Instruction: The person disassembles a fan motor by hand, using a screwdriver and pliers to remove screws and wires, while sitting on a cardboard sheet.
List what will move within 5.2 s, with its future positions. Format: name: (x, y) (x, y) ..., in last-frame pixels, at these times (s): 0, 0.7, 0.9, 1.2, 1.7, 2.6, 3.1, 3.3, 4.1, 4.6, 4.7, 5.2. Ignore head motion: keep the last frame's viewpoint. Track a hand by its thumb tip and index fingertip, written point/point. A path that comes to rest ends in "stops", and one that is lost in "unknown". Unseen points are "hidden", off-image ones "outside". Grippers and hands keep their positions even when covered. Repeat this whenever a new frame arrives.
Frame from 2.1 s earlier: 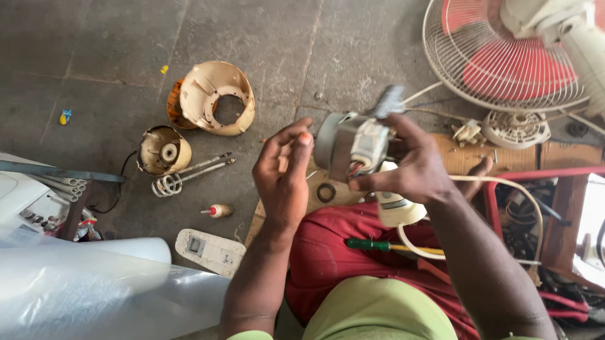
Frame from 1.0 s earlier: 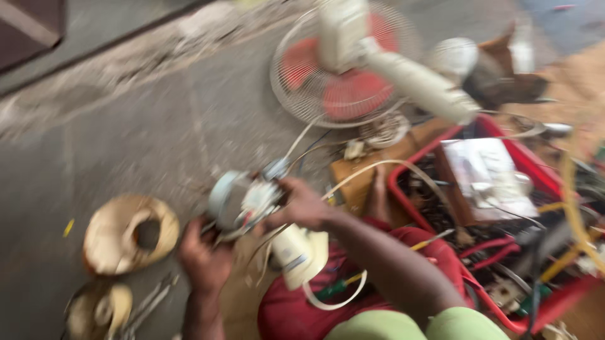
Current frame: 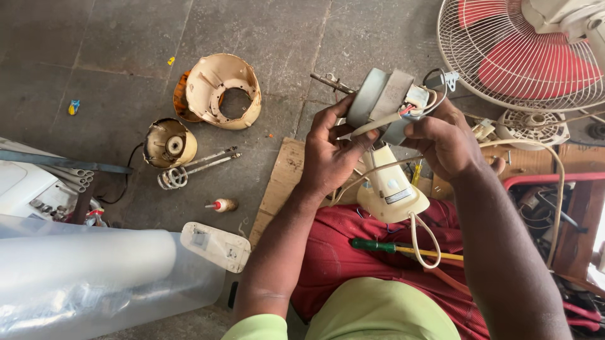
grey fan motor with attached cream stand: (389, 106) (377, 99) (374, 102) (374, 99) (369, 99) (354, 100) (351, 97) (355, 99) (350, 101) stops
long yellow screwdriver with green handle: (421, 251) (421, 251) (421, 251) (421, 251) (421, 251) (448, 255) (542, 279) (573, 246) (483, 161) (481, 160) (481, 160) (471, 163)
left hand: (372, 133)/(354, 96) (394, 146)/(335, 85) (389, 149)/(342, 79) (381, 124)/(348, 85) (364, 101)/(346, 85) (351, 93)/(334, 89) (347, 93)/(331, 84) (353, 95)/(336, 87) (345, 93)/(330, 93) (346, 95)/(331, 93) (347, 96)/(331, 94) (343, 94)/(326, 95)
right hand: (413, 127)/(403, 95) (400, 124)/(394, 96) (397, 127)/(393, 102) (394, 123)/(395, 97) (386, 131)/(391, 96) (382, 256)/(378, 240) (518, 279)/(503, 259) (593, 216)/(587, 202) (575, 179)/(585, 175) (572, 174)/(578, 172) (574, 170)/(576, 170) outside/(593, 179)

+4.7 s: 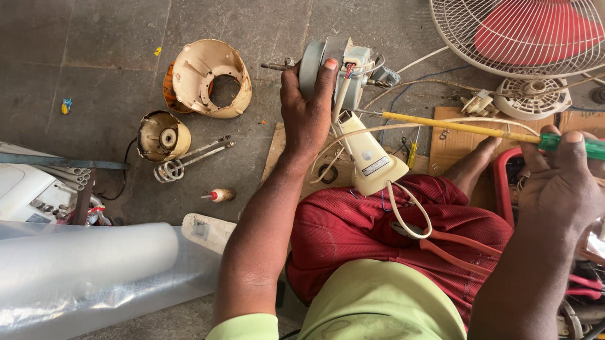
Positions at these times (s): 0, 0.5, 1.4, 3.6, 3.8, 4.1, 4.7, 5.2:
grey fan motor with attached cream stand: (336, 75) (330, 73) (325, 79) (352, 59) (334, 72) (311, 93) (276, 112) (268, 144)
long yellow screwdriver with green handle: (479, 130) (470, 135) (470, 135) (424, 163) (422, 173) (412, 183) (407, 163) (461, 139)
left hand: (330, 67)/(316, 67) (325, 66)/(311, 68) (310, 54)/(300, 65) (333, 25)/(338, 21) (321, 42)/(313, 35) (331, 110)/(301, 77) (286, 137)/(277, 109) (260, 149)/(259, 131)
right hand: (576, 135)/(578, 135) outside/(597, 145) outside/(585, 155) (470, 221)/(485, 204) (477, 228)/(479, 213) (464, 231)/(464, 219) (474, 197)/(474, 171) (513, 162)/outside

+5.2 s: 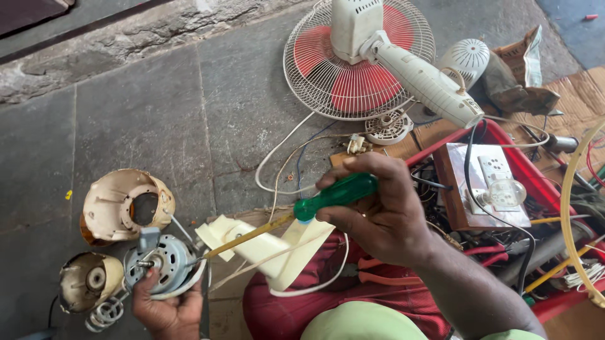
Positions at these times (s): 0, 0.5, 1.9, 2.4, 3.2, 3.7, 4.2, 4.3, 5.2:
grey fan motor with attached cream stand: (163, 263) (223, 251) (239, 257) (255, 247) (261, 242) (260, 240) (258, 250) (252, 249) (256, 241)
long yellow screwdriver with green handle: (279, 224) (332, 210) (179, 260) (228, 216) (265, 188) (255, 187) (245, 185) (239, 185) (314, 180)
left hand: (154, 273)/(151, 254) (206, 258)/(210, 240) (217, 280)/(231, 250) (228, 260)/(245, 240) (232, 256)/(252, 234) (233, 258)/(250, 235) (237, 246)/(244, 228) (231, 253)/(243, 235) (233, 245)/(248, 232)
right hand: (326, 220)/(348, 164) (381, 212)/(384, 168) (207, 244)/(164, 228) (243, 208)/(230, 184) (274, 151)/(270, 152) unknown

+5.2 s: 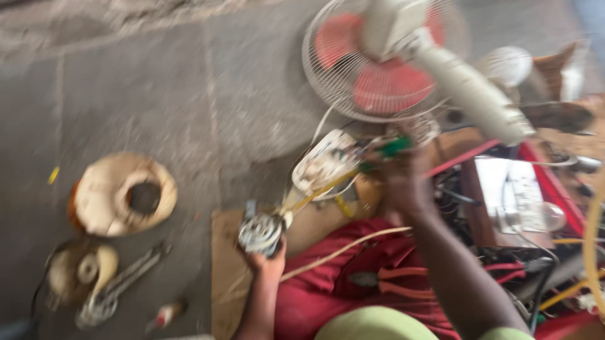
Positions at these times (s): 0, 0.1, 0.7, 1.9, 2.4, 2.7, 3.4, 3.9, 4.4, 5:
grey fan motor with attached cream stand: (261, 234) (255, 238) (249, 239) (245, 237) (245, 237) (245, 237) (245, 237) (245, 237) (261, 246) (248, 248)
long yellow screwdriver with green handle: (342, 178) (366, 180) (386, 190) (384, 214) (382, 218) (382, 219) (390, 233) (381, 248) (435, 248) (450, 241)
left hand: (237, 237)/(253, 224) (238, 238)/(249, 227) (231, 248)/(249, 233) (272, 238)/(281, 235) (283, 242)/(290, 231) (284, 242)/(291, 233) (290, 262)/(292, 267) (264, 264)/(272, 270) (252, 248)/(260, 240) (222, 243)/(245, 249)
right hand: (375, 162)/(368, 142) (410, 164)/(419, 148) (457, 179)/(448, 176) (431, 199)/(441, 190) (422, 206)/(428, 205) (420, 206)/(425, 209) (424, 210)/(445, 204) (437, 221)/(456, 214) (471, 247)/(479, 243) (502, 248)/(498, 244)

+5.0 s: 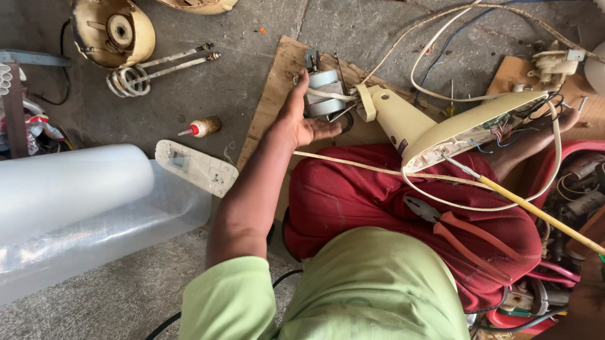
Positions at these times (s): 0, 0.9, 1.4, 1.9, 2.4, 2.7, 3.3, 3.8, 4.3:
grey fan motor with attached cream stand: (325, 93) (335, 108) (346, 117) stops
long yellow screwdriver with green handle: (548, 218) (533, 174) (520, 134) (484, 128) (472, 128) (457, 133) (488, 100) (493, 106) (493, 118)
left hand: (305, 72)/(322, 94) (336, 110)/(333, 96) (351, 127)/(334, 101) (352, 129)/(330, 104) (355, 130)/(332, 105) (356, 131)/(332, 106) (358, 131)/(333, 106) (353, 128)/(324, 106) (354, 127)/(329, 104)

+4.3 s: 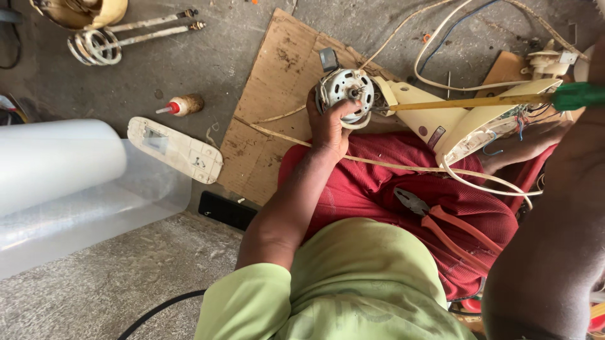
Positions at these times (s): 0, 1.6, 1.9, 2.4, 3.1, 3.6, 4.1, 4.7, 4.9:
grey fan motor with attached cream stand: (347, 95) (340, 91) (341, 94) (338, 93) (336, 85) (353, 67) (348, 56) (360, 51) (362, 50)
long yellow screwdriver with green handle: (506, 100) hidden hidden hidden (504, 92) outside (426, 230) (453, 228) (453, 228)
left hand: (354, 105)/(327, 80) (347, 103)/(337, 77) (346, 109)/(332, 81) (341, 106)/(332, 78) (339, 91)/(332, 71) (355, 64)/(354, 56) (353, 48)/(356, 54) (356, 29)/(366, 38) (358, 32)/(365, 40)

